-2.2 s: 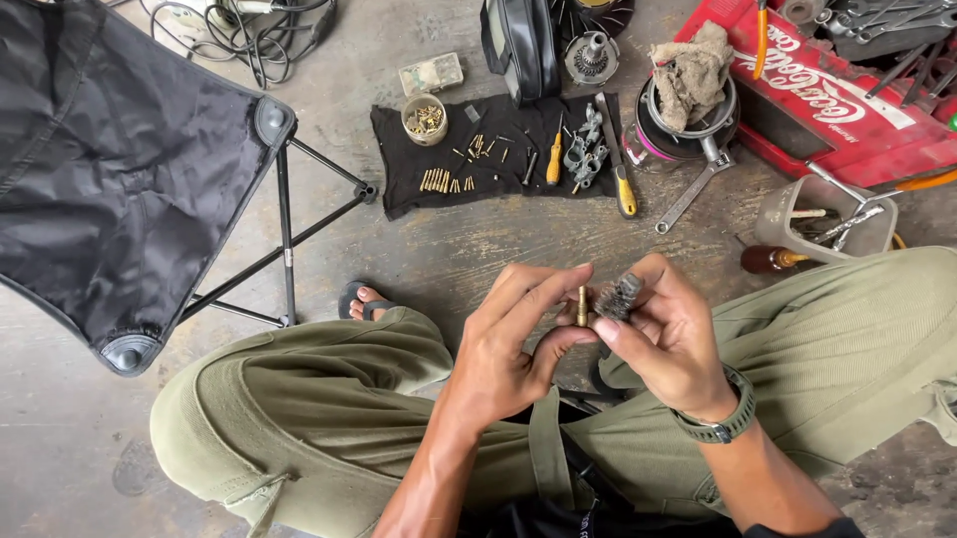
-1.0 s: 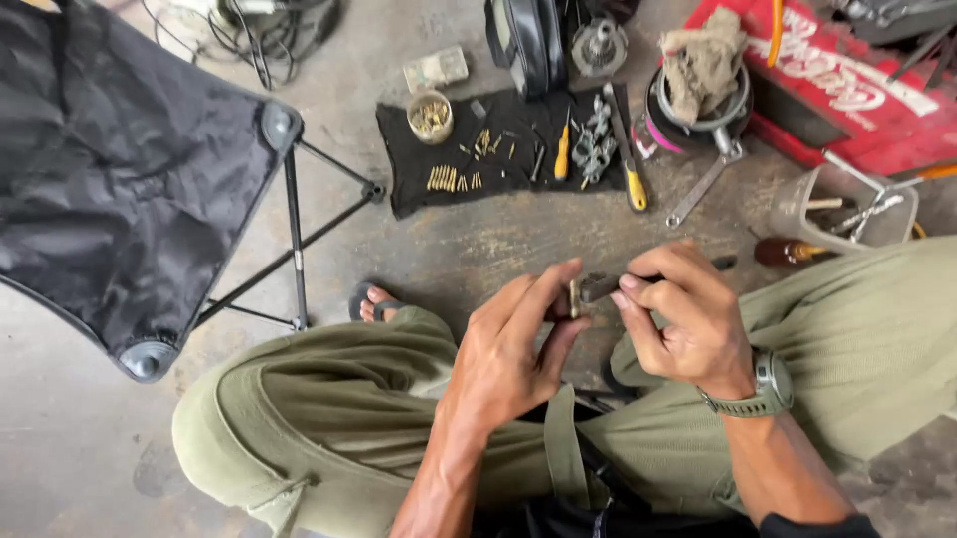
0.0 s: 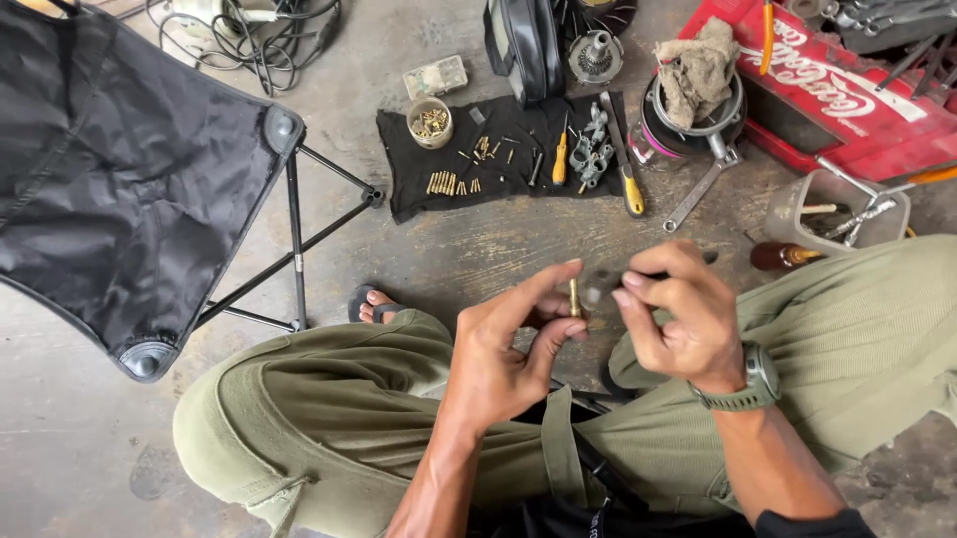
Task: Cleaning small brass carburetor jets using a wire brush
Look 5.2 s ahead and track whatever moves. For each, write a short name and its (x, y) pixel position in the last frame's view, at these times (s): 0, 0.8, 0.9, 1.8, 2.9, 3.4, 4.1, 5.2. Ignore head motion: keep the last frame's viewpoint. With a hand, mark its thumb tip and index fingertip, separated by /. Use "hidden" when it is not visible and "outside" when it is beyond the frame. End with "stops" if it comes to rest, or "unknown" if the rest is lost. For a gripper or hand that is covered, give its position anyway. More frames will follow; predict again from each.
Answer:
wire brush with black handle: (613, 281) (609, 274) (612, 290) (629, 255) (506, 160) hidden hidden (438, 32)
long brass jet tube: (574, 297) (566, 291) (567, 290) (545, 292) hidden hidden (426, 123) (440, 73)
short brass main jet: hidden hidden hidden hidden hidden hidden (465, 142) (457, 91)
left hand: (581, 318)/(578, 263) (571, 317)/(575, 257) (570, 317)/(574, 257) (551, 314)/(551, 257) (439, 127)/(439, 122) (447, 126)/(452, 118) (425, 129)/(424, 116) (438, 76)/(439, 65)
right hand: (624, 287)/(626, 285) (623, 277)/(625, 275) (622, 297)/(626, 292) (643, 258)/(653, 255) (516, 184)/(519, 179) (479, 166)/(476, 161) (470, 153)/(469, 146) (455, 94)/(464, 88)

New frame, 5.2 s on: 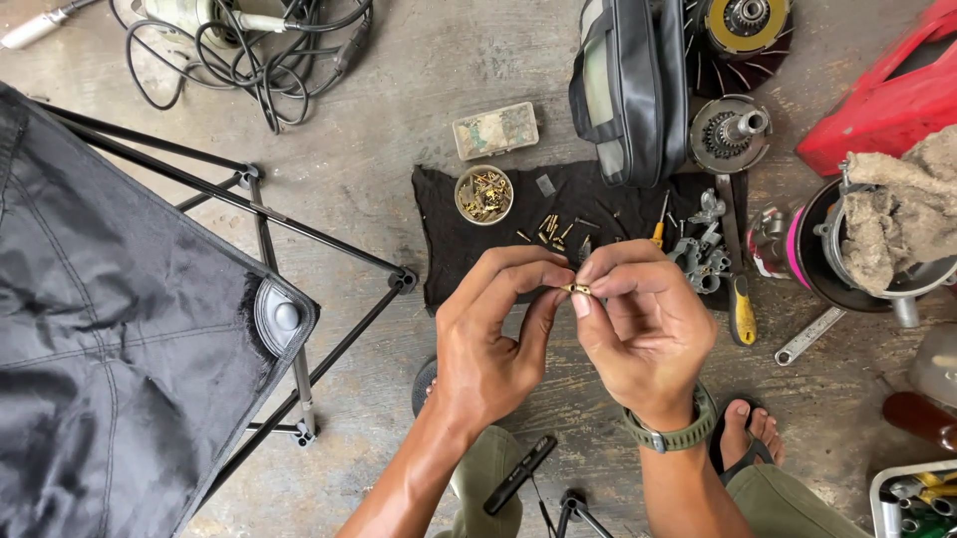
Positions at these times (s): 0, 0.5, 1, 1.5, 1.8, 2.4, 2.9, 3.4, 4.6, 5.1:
long brass jet tube: (570, 287) (581, 305) (569, 308) (557, 311) (580, 309) (574, 297) (588, 309) (594, 317) (590, 315) (583, 305)
short brass main jet: (583, 288) (598, 304) (599, 308) (601, 313) (605, 318) (590, 320) (611, 309) (604, 315) (599, 313) (590, 300)
left hand: (563, 283)/(572, 279) (567, 302)/(580, 290) (572, 356)/(597, 347) (567, 322)/(558, 296) (588, 327)/(569, 289) (579, 316)/(562, 277) (583, 316)/(587, 305) (584, 321)/(590, 311) (578, 313)/(585, 307) (568, 307)/(574, 303)
right hand: (577, 291)/(598, 291) (597, 312)/(623, 304) (606, 327)/(624, 299) (607, 323)/(677, 296) (610, 331)/(697, 304) (605, 324)/(695, 336) (617, 319)/(626, 305) (610, 319)/(616, 310) (611, 314)/(606, 307) (623, 305)/(594, 296)

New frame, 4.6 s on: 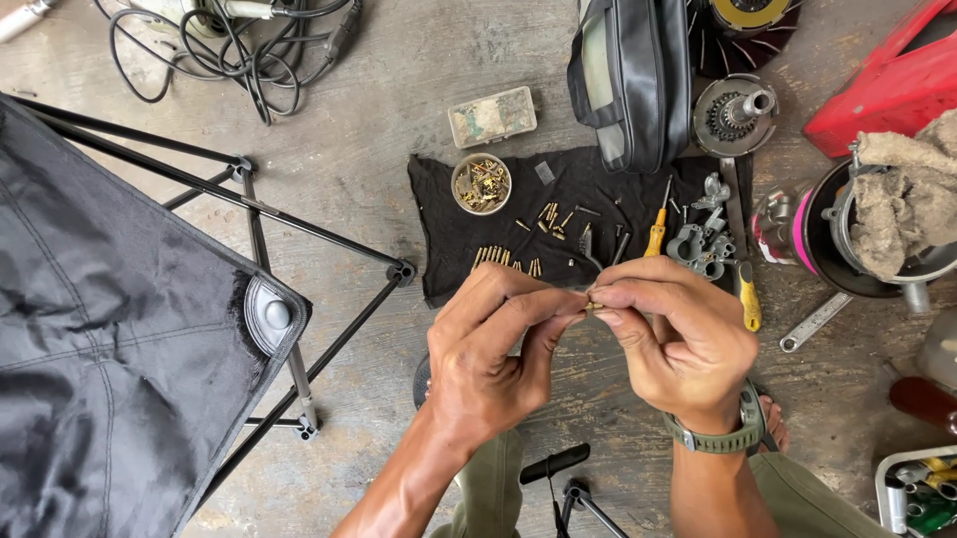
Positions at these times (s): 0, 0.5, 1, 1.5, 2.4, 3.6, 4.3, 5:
wire brush with black handle: (586, 250) (586, 250) (586, 250) (586, 250) hidden (590, 257) (617, 246) (726, 297)
long brass jet tube: (586, 308) (579, 297) (584, 291) (568, 291) (464, 253) hidden hidden hidden
short brass main jet: (597, 305) (587, 291) (592, 289) (592, 279) hidden hidden hidden hidden
left hand: (574, 305)/(581, 300) (563, 300)/(570, 294) (572, 298)/(578, 290) (555, 304)/(555, 288) (461, 263)/(460, 259) (515, 238)/(516, 232) (524, 231)/(522, 228) (662, 325)/(651, 280)
right hand: (608, 305)/(603, 298) (621, 296)/(591, 287) (595, 299)/(584, 291) (603, 272)/(587, 279) (581, 238)/(575, 257) (597, 291)/(609, 278) (628, 272)/(634, 262) (719, 308)/(709, 289)

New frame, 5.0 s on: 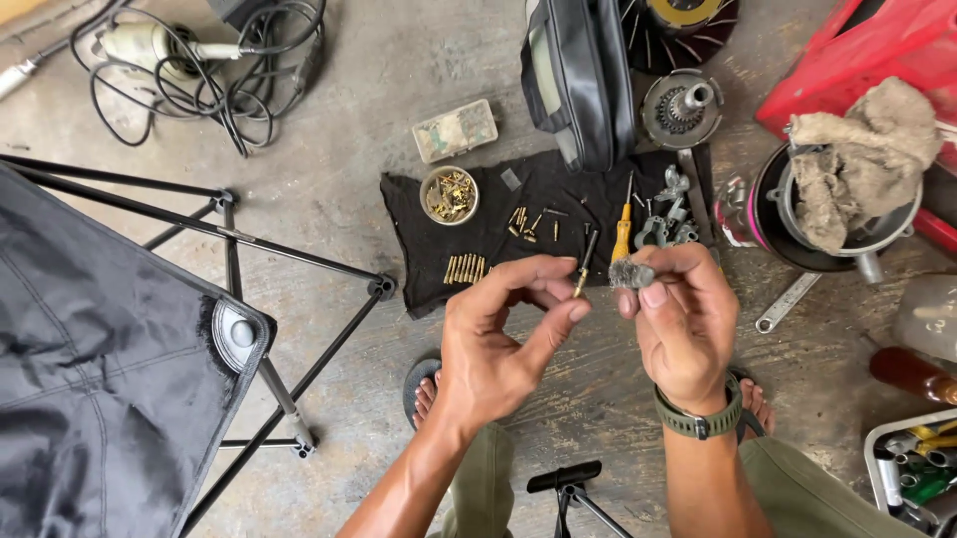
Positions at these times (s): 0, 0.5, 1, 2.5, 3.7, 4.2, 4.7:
wire brush with black handle: (634, 275) (619, 287) (476, 190) (323, 397) (335, 395) (335, 377) (347, 384)
slim brass pilot jet: (580, 282) (582, 278) (403, 182) (294, 409) (292, 420) (276, 430) (309, 438)
left hand: (588, 307)/(572, 266) (584, 301)/(570, 287) (396, 199)/(393, 182) (299, 430)/(307, 419) (282, 439)/(294, 432) (262, 455)/(283, 449) (294, 459)/(284, 451)
right hand: (652, 288)/(643, 271) (644, 296)/(637, 284) (494, 206)/(492, 198) (343, 386)/(351, 382) (361, 383)/(367, 381) (355, 376)/(365, 370) (336, 424)/(335, 415)

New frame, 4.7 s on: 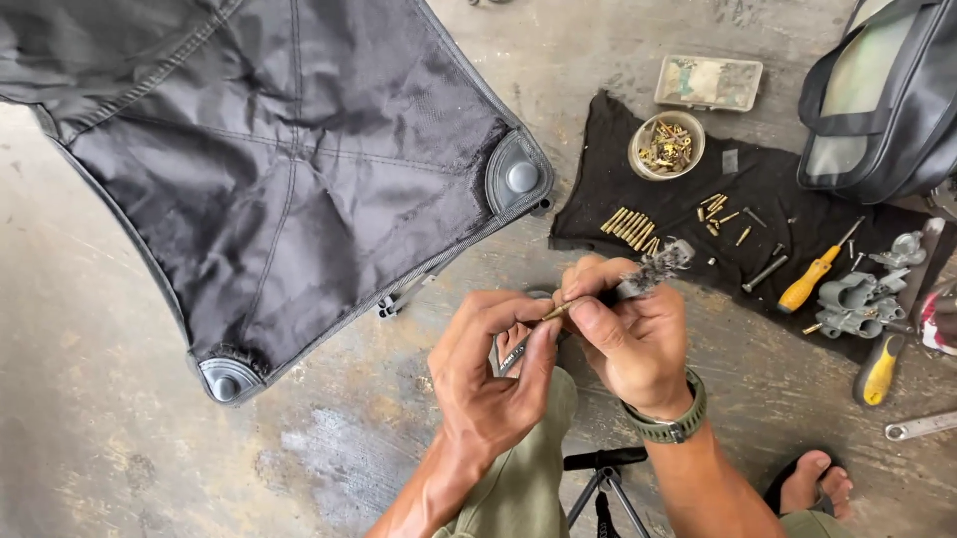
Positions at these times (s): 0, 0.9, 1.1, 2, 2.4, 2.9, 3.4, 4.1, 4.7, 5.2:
wire brush with black handle: (640, 278) (605, 265) (630, 273) (671, 232) (712, 227) (679, 251) (675, 250) (715, 249) (866, 346) (886, 353)
slim brass pilot jet: (558, 309) (569, 290) hidden hidden hidden hidden hidden hidden (749, 310) (757, 318)
slim brass pilot jet: (678, 251) (678, 251) (678, 251) (678, 251) (678, 251) hidden hidden (677, 257) (753, 317) (773, 324)
left hand: (551, 322)/(542, 309) (579, 295)/(572, 294) (595, 296)/(595, 292) (596, 274)/(591, 270) (594, 274)/(589, 269) (602, 271)/(598, 267) (599, 269)/(595, 266) (610, 275)/(609, 271) (744, 318)/(752, 304) (749, 319)/(758, 306)
right hand: (580, 309)/(577, 300) (576, 289)/(558, 288) (603, 288)/(595, 287) (661, 243)/(672, 242) (699, 239)/(702, 240) (670, 267)/(676, 238) (665, 265)/(676, 244) (684, 263)/(693, 255) (740, 329)/(761, 324) (772, 328)/(770, 330)

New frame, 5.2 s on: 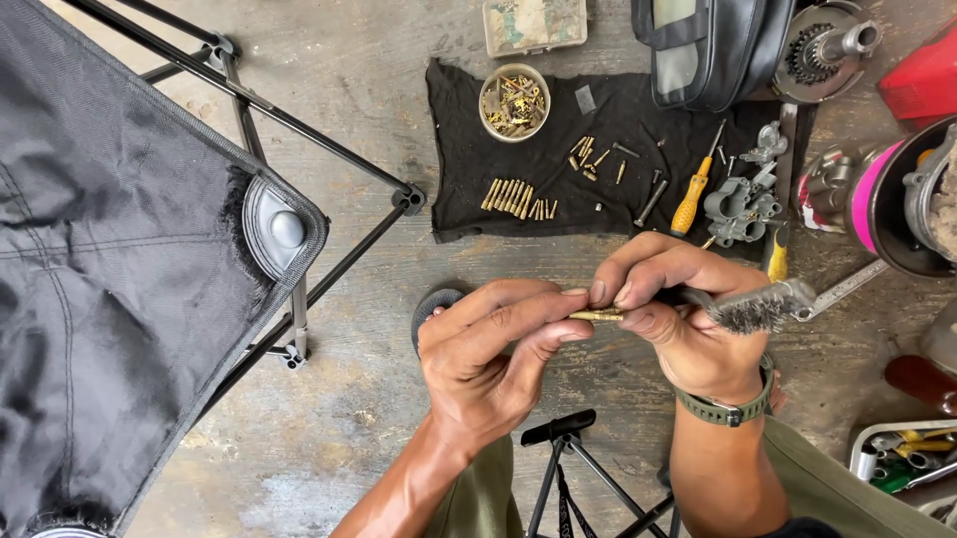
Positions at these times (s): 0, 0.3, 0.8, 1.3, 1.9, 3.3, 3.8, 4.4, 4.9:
wire brush with black handle: (728, 306) (728, 304) (700, 298) (663, 261) (616, 213) (440, 189) (420, 202) (430, 180) (427, 208)
slim brass pilot jet: (586, 315) (586, 302) (575, 302) (542, 280) (532, 269) hidden hidden (408, 245) (427, 248)
slim brass pilot jet: (607, 314) (608, 310) (597, 296) (559, 278) (534, 250) (397, 210) (391, 220) (384, 212) (399, 208)
left hand: (580, 318)/(584, 302) (584, 313)/(587, 295) (571, 317)/(567, 301) (531, 297)/(530, 278) (531, 287)/(528, 251) (386, 238)/(398, 221) (383, 235)/(396, 217) (373, 238)/(400, 229) (389, 239)/(425, 242)
right hand: (616, 309)/(621, 307) (622, 305)/(626, 305) (620, 291)/(616, 281) (585, 264)/(578, 258) (555, 233)/(551, 229) (474, 187)/(475, 176) (442, 193)/(450, 184) (455, 182)/(468, 180) (443, 201)/(454, 194)

